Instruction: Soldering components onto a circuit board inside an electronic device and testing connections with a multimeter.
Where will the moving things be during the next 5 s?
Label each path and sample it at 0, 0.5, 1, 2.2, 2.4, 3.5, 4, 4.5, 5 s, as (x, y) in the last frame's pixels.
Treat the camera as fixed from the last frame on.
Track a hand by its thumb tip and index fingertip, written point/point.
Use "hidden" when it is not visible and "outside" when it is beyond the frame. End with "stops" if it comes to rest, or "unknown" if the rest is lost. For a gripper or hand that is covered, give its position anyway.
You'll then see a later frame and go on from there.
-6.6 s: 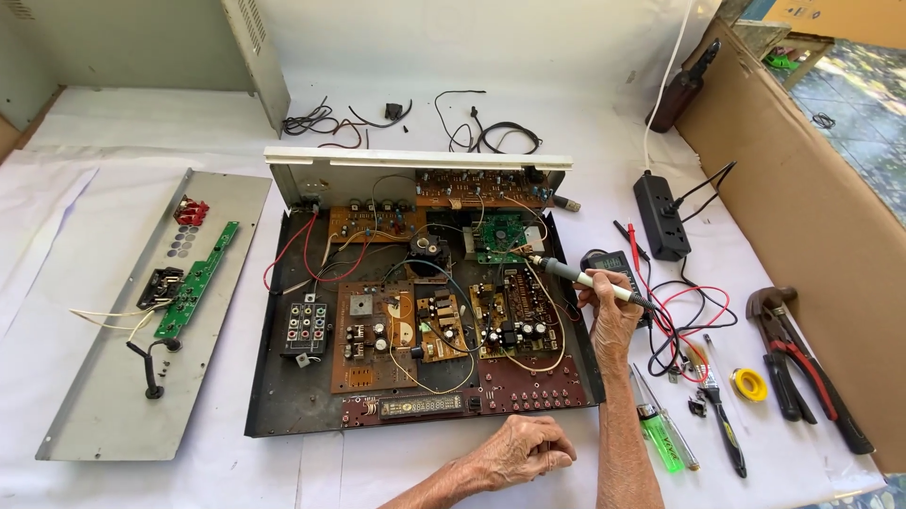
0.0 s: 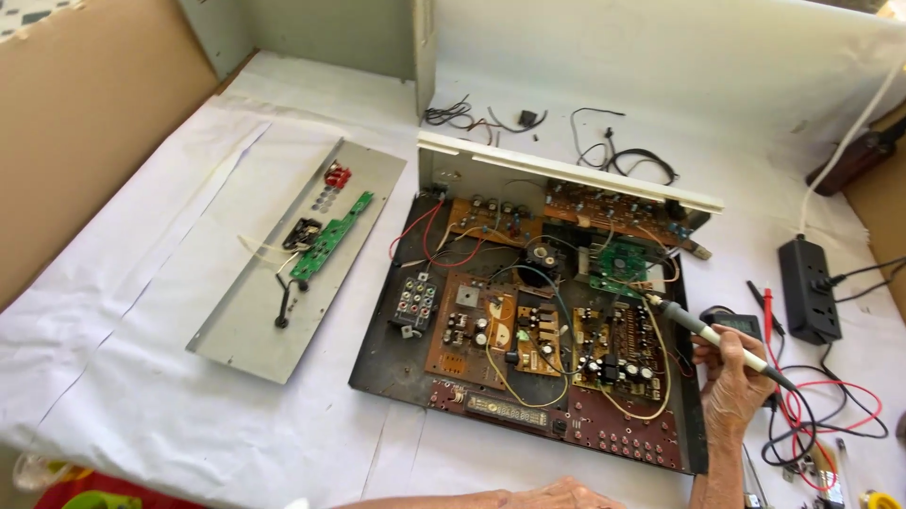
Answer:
grey and white soldering iron: (708, 334) (717, 339) stops
right hand: (728, 336)/(721, 333) (734, 338)/(726, 335) (732, 339)/(724, 337) (746, 343)/(735, 337) (749, 340)/(737, 337) (748, 343)/(733, 343) stops

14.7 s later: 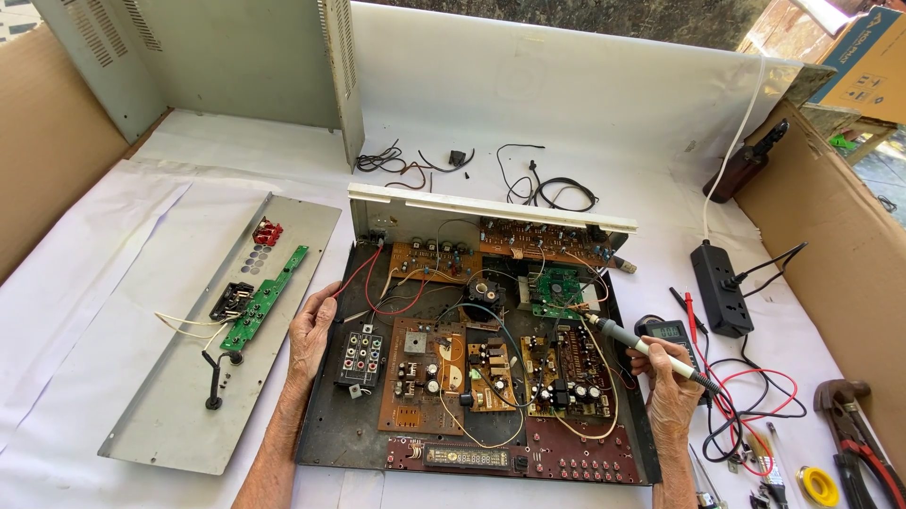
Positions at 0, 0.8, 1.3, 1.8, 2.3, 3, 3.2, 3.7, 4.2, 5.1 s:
grey and white soldering iron: (643, 346) (645, 348) (649, 349) (669, 354) (677, 294) (672, 285) (671, 285) (670, 286) (666, 286) (657, 281)
right hand: (652, 347)/(644, 342) (653, 348)/(645, 342) (655, 343)/(648, 337) (693, 350)/(681, 349) (709, 292)/(694, 290) (696, 281)/(681, 281) (693, 280)/(679, 280) (693, 281)/(678, 282) (689, 280)/(675, 280) (674, 277)/(662, 276)

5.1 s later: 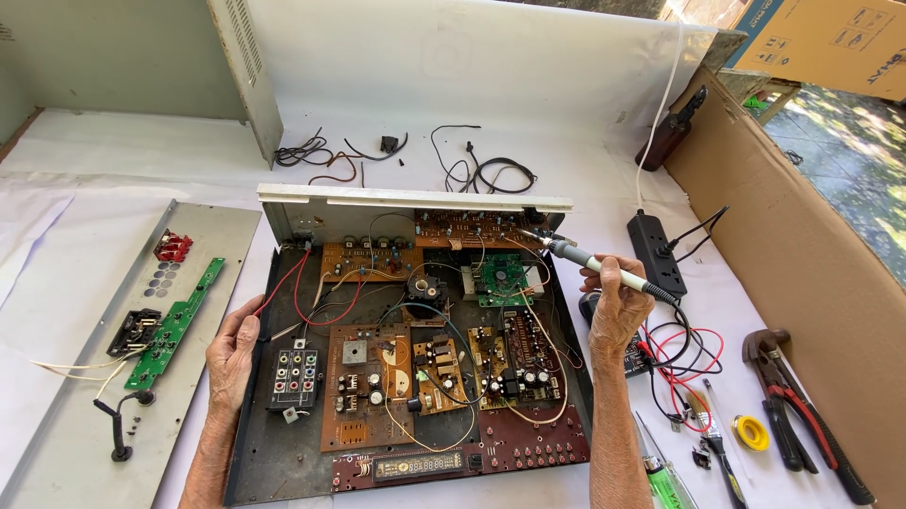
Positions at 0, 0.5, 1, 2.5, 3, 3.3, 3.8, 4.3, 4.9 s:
grey and white soldering iron: (595, 263) (591, 264) (586, 262) (583, 263) (560, 261) (541, 265) (534, 265) (531, 268) (530, 276)
right hand: (609, 257)/(598, 257) (606, 257)/(595, 257) (598, 257)/(589, 254) (599, 257)/(589, 255) (569, 258)/(563, 254) (547, 265)/(542, 258) (540, 263)/(535, 255) (538, 263)/(532, 255) (532, 267)/(531, 263)

